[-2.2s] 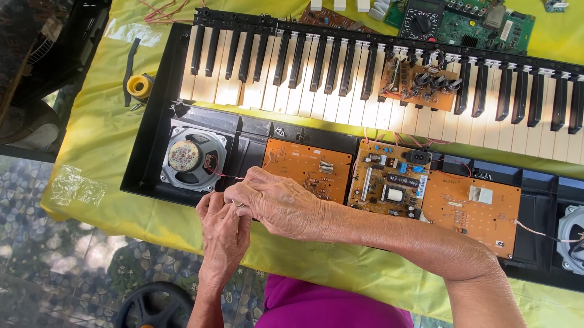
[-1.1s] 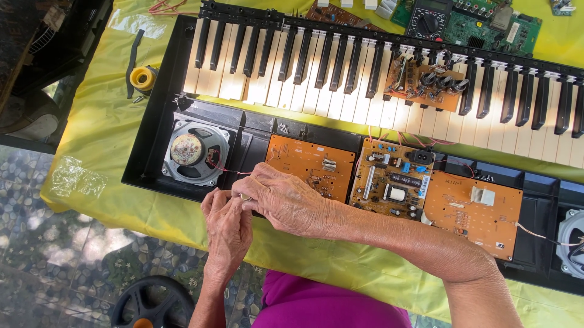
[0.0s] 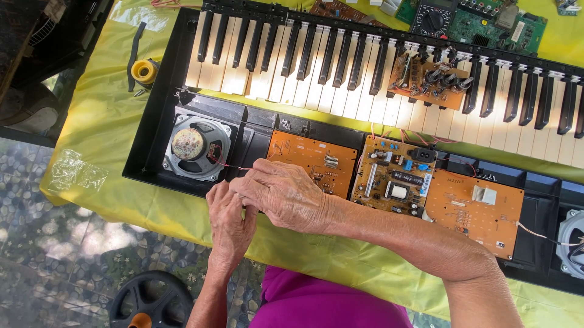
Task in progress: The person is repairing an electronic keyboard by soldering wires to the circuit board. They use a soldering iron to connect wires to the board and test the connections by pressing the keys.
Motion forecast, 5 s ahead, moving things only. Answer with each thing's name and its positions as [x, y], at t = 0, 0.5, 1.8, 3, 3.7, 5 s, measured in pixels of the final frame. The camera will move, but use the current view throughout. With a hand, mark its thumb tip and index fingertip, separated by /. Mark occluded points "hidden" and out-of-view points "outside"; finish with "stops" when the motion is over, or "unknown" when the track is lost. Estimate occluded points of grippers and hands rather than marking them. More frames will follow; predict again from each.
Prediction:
small metal screwdriver: hidden hidden [242, 203] [232, 210] [248, 199] hidden
left hand: [249, 198]/[248, 204] [254, 195]/[250, 186] [259, 200]/[246, 197] [248, 197]/[244, 207] [255, 196]/[259, 197] [316, 220]/[310, 195]
right hand: [239, 196]/[238, 194] [235, 198]/[238, 189] [234, 215]/[247, 199] [225, 217]/[224, 210] [240, 203]/[244, 201] [325, 207]/[319, 193]

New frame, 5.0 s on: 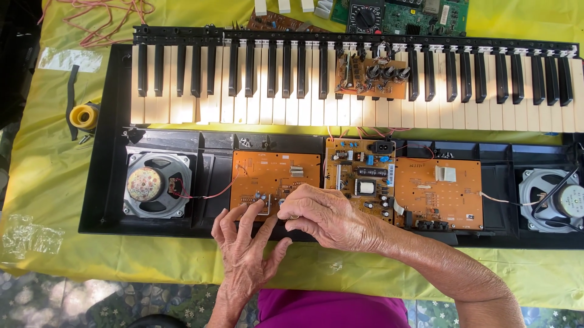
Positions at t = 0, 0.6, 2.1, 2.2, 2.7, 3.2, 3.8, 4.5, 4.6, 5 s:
small metal screwdriver: hidden hidden [278, 209] [275, 207] [277, 192] [279, 185] [273, 188] [278, 189] [278, 189] [284, 187]
left hand: [288, 237]/[278, 212] [287, 234]/[273, 223] [265, 219]/[265, 207] [266, 220]/[266, 207] [269, 217]/[267, 208] [268, 212]/[267, 205] [265, 207]/[268, 203] [274, 211]/[274, 204] [275, 211]/[274, 204] [268, 221]/[270, 207]
right hand: [288, 226]/[280, 213] [281, 234]/[270, 226] [268, 216]/[262, 207] [269, 216]/[262, 204] [275, 201]/[269, 184] [274, 194]/[273, 175] [272, 192]/[269, 174] [275, 195]/[269, 174] [275, 194]/[268, 175] [273, 199]/[270, 173]

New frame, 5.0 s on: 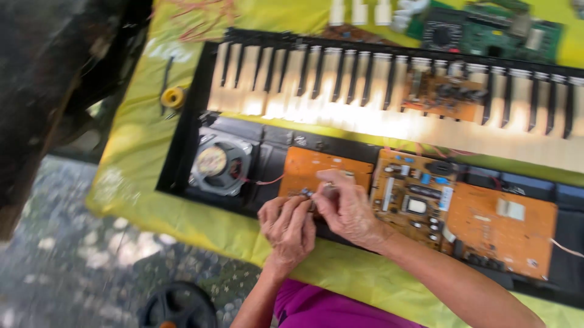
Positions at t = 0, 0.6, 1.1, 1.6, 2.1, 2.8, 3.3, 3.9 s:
small metal screwdriver: [327, 188] [327, 185] [337, 194] [394, 157] [394, 150] [387, 154] [382, 155] [395, 160]
left hand: [309, 213]/[311, 202] [298, 221]/[299, 212] [317, 203]/[320, 193] [364, 145]/[365, 149] [367, 155]/[367, 163] [352, 148]/[368, 155] [361, 154]/[365, 155] [373, 163]/[379, 165]
right hand: [315, 196]/[317, 173] [315, 201]/[320, 172] [328, 203]/[328, 181] [394, 155]/[417, 137] [378, 155]/[388, 135] [379, 155]/[389, 144] [378, 156]/[391, 146] [382, 159]/[388, 141]

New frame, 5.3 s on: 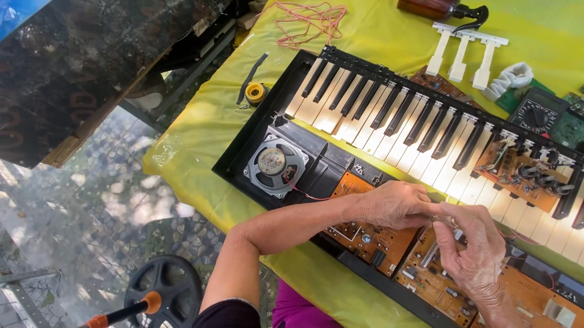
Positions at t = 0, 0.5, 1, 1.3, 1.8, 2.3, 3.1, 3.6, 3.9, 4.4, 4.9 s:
small metal screwdriver: [447, 221] [455, 224] [449, 227] [472, 231] [477, 231] [469, 227] [465, 228] [465, 227] [467, 226] [474, 228] [473, 230]
left hand: [433, 223]/[453, 208] [432, 223]/[425, 221] [431, 224]/[419, 221] [437, 220]/[436, 223] [427, 208]/[443, 214] [424, 207]/[441, 214] [417, 165]/[431, 170] [345, 146]/[346, 130] [332, 151]/[344, 131] [371, 89]/[356, 57] [387, 101]/[378, 72]
right hand: [438, 219]/[442, 205] [434, 220]/[448, 210] [430, 221]/[437, 213] [451, 224]/[459, 219] [458, 220]/[466, 220] [452, 219]/[459, 219] [452, 217]/[458, 209] [449, 221]/[459, 213] [450, 221]/[462, 215] [456, 224]/[471, 218] [457, 224]/[467, 216]

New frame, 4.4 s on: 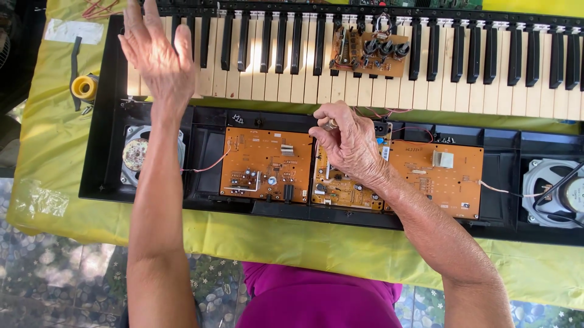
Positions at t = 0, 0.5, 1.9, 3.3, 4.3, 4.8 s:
left hand: [182, 28]/outside [213, 35]/[186, 6] [242, 122]/[237, 116] [242, 120]/[234, 119] [231, 123]/[226, 125] [235, 121]/[230, 120]

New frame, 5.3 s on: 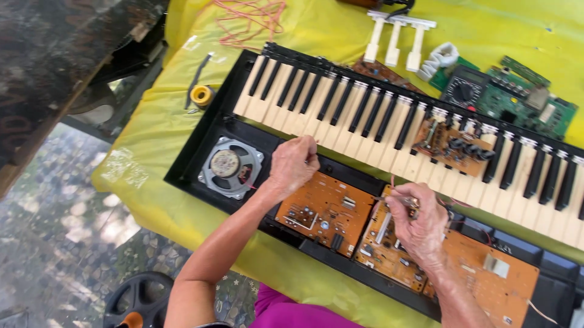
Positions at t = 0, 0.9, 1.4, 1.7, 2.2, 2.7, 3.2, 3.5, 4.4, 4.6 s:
small metal screwdriver: [404, 200] [390, 218] [384, 197] [376, 197] hidden hidden hidden [375, 194] [412, 199] [412, 199]
left hand: [313, 157]/[311, 153] [365, 196]/[368, 200] [341, 202]/[351, 200] [330, 206]/[336, 207] [325, 205]/[331, 206] [333, 208]/[339, 210] [333, 210]/[339, 210] [334, 196]/[341, 197] [374, 191]/[376, 195] [375, 189]/[376, 194]
right hand: [389, 195]/[400, 188] [374, 202]/[376, 197] [383, 194]/[385, 194] [376, 202]/[380, 195] [373, 192]/[379, 194] [377, 188]/[379, 200] [382, 189]/[381, 201] [380, 198]/[382, 194] [396, 197]/[398, 193] [395, 197]/[396, 193]

